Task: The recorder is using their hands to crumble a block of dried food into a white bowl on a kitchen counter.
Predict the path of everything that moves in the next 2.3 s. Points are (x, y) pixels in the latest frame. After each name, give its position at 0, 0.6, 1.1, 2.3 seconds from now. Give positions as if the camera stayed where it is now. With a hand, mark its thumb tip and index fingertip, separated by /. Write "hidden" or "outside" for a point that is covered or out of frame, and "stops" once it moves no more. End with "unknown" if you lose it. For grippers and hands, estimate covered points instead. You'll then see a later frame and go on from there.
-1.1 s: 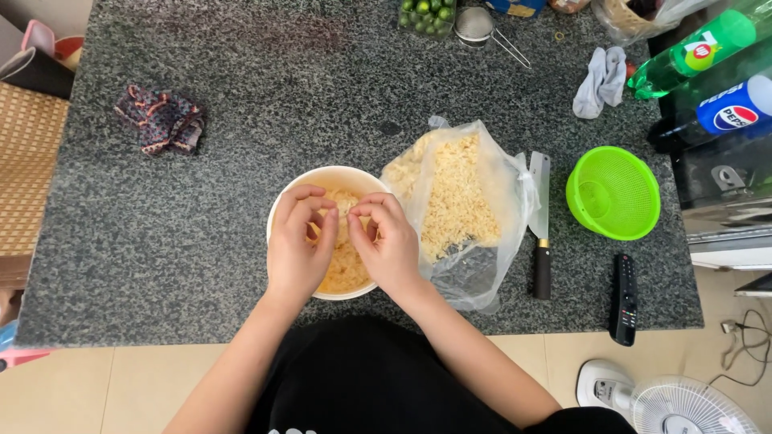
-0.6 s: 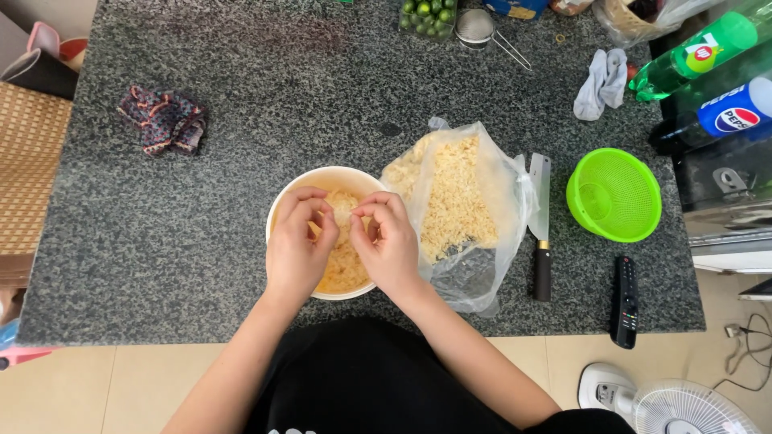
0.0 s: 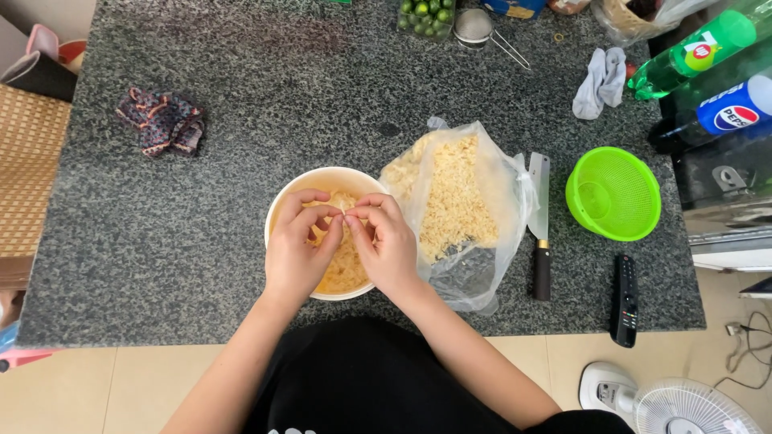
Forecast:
left hand: (340, 223)/(336, 216) (342, 227)/(335, 225) (326, 217)/(321, 208) (329, 220)/(332, 214)
right hand: (350, 220)/(351, 216) (347, 222)/(352, 220) (360, 215)/(361, 206) (447, 256)/(457, 245)

